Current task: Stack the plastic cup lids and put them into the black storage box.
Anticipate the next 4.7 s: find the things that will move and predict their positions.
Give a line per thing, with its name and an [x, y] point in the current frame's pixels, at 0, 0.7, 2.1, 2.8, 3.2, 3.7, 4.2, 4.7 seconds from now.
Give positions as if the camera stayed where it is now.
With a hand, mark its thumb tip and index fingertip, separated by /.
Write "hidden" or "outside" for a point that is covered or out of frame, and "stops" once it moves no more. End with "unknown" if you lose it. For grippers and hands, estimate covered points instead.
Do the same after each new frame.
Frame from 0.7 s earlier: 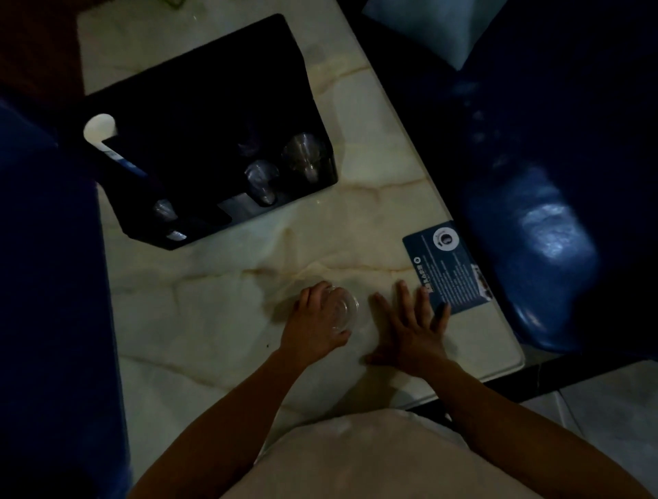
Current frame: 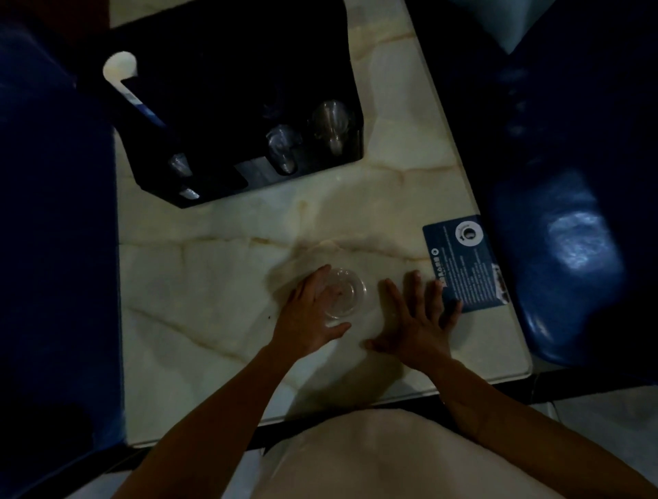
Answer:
clear plastic cup lids: [341, 293] [343, 291] [191, 240] [163, 156] [169, 171] [182, 175] [180, 172] [179, 164]
left hand: [350, 328]/[338, 283] [352, 316]/[343, 282] [191, 260]/[187, 233] [158, 183]/[160, 140] [171, 191]/[176, 153] [178, 194]/[183, 148] [183, 191]/[183, 152] [172, 184]/[177, 155]
right hand: [361, 343]/[392, 280] [358, 343]/[390, 279] [251, 263]/[259, 225] [251, 251]/[258, 218] stops

